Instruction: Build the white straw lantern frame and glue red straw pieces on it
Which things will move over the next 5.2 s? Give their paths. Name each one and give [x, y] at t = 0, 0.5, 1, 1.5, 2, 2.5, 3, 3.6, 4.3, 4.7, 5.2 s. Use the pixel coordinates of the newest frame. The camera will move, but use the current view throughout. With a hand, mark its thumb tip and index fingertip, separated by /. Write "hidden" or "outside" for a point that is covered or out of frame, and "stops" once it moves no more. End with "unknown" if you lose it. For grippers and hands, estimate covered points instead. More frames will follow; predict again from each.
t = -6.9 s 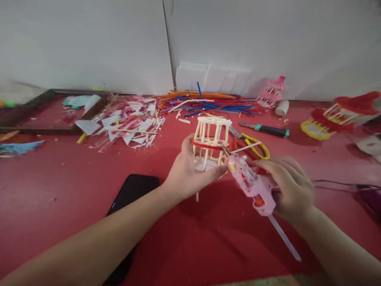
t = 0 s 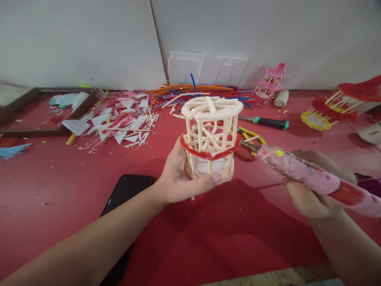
white straw lantern frame with red band: [211, 140] [210, 140] [183, 122] [181, 125] [201, 136] [207, 138] [206, 138] [211, 140] stops
pink hot glue gun: hidden [308, 165] [291, 145] [299, 148] stops
long white straw: hidden hidden [215, 155] [215, 155] [256, 184] [261, 180] [250, 174] [248, 172] [249, 172] [251, 172] [253, 172]
left hand: [221, 182]/[212, 136] [222, 182]/[213, 131] [204, 146]/[184, 129] [203, 140]/[176, 131] [217, 159]/[189, 132] [220, 162]/[195, 134] [216, 158]/[193, 135] [221, 164]/[197, 137] [216, 162]/[194, 143] [211, 158]/[211, 151] [207, 153]/[207, 154]

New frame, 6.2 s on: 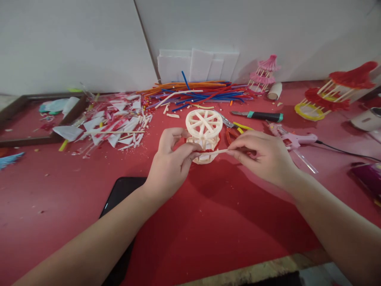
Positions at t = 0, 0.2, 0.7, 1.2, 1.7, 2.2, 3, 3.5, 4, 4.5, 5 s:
white straw lantern frame with red band: [204, 136] [207, 137] [209, 138] [209, 140] [209, 142] [209, 147] [209, 148] [211, 150] [213, 152] [215, 154] [216, 156]
long white straw: [230, 149] [231, 150] [233, 148] [232, 150] [232, 153] [231, 157] [232, 165] [232, 162] [231, 167] [231, 170] [231, 173]
black smartphone: [117, 226] [117, 226] [117, 226] [112, 223] [106, 225] stops
left hand: [194, 151]/[200, 149] [195, 152]/[201, 151] [195, 153]/[203, 153] [193, 152]/[200, 153] [194, 154]/[200, 156] [189, 158]/[196, 159] [187, 160]/[195, 161] [187, 162]/[196, 162] [188, 164]/[196, 167] [187, 164]/[199, 168] [189, 165]/[201, 171]
right hand: [231, 150]/[231, 153] [231, 152]/[231, 154] [238, 147]/[236, 146] [235, 152]/[235, 150] [238, 153]/[238, 152] [237, 156]/[238, 155] [240, 164]/[240, 165] [239, 160]/[239, 159] [238, 162]/[237, 161] [239, 161]/[238, 160] [237, 162]/[233, 162]

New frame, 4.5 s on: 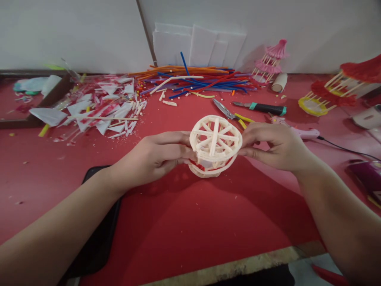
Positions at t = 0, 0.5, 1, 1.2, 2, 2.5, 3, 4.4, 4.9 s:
white straw lantern frame with red band: [214, 145] [215, 148] [215, 148] [216, 148] [211, 144] [206, 142] stops
long white straw: [230, 163] [230, 167] [230, 167] [230, 167] [226, 160] [221, 160] stops
left hand: [184, 155]/[196, 161] [185, 157]/[198, 164] [188, 157]/[197, 166] [186, 155]/[195, 163] [197, 171]/[195, 171] [196, 167]/[194, 170] [191, 162]/[191, 163] [194, 160]/[197, 154] [196, 162]/[196, 155]
right hand: [239, 154]/[238, 153] [237, 155]/[233, 155] [238, 155]/[232, 157] [238, 155]/[232, 157] [232, 159]/[225, 158] [226, 159]/[220, 157] [226, 160]/[221, 158] [222, 163]/[216, 161] [222, 163]/[217, 161]

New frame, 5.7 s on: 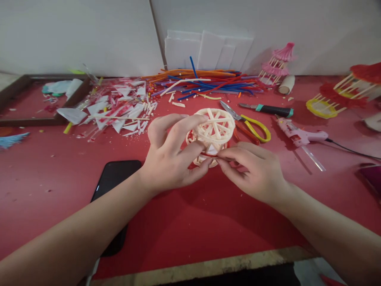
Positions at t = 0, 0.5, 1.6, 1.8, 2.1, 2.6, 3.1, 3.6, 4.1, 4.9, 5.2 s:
pink hot glue gun: [299, 135] [299, 135] [324, 116] [322, 152] [282, 173] [274, 175] [274, 173] [277, 171] [280, 170] [285, 164] [287, 162]
long white straw: [232, 163] [233, 162] [243, 164] [242, 164] [239, 164] [236, 164] [234, 164] [231, 164] [234, 164] [241, 165] [242, 165]
right hand: [223, 160]/[217, 160] [223, 164]/[221, 160] [311, 129]/[313, 122] [290, 146]/[294, 140] [270, 167]/[267, 160] [266, 167]/[261, 164] [266, 165]/[264, 164] [271, 161]/[269, 167] [271, 166]/[273, 163] [275, 162]/[278, 159] [273, 162]/[280, 157]

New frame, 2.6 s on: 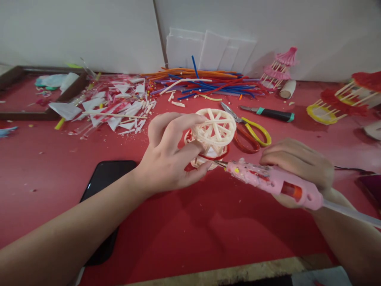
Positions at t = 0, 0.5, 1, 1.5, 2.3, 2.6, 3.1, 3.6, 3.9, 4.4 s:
pink hot glue gun: [276, 182] [276, 181] [280, 179] [284, 177] [289, 171] [291, 170] [291, 131] [305, 149] stops
long white straw: [236, 169] [233, 168] [230, 168] [233, 168] [241, 170] [242, 170] [243, 171] [244, 172] [242, 171] [237, 165]
right hand: [267, 172]/[261, 169] [267, 171]/[265, 170] [272, 167]/[270, 173] [271, 172]/[274, 169] [275, 167]/[280, 165] [274, 167]/[281, 163] [289, 142]/[288, 134] [316, 145]/[305, 133] [242, 173]/[237, 161] [244, 166]/[235, 168]

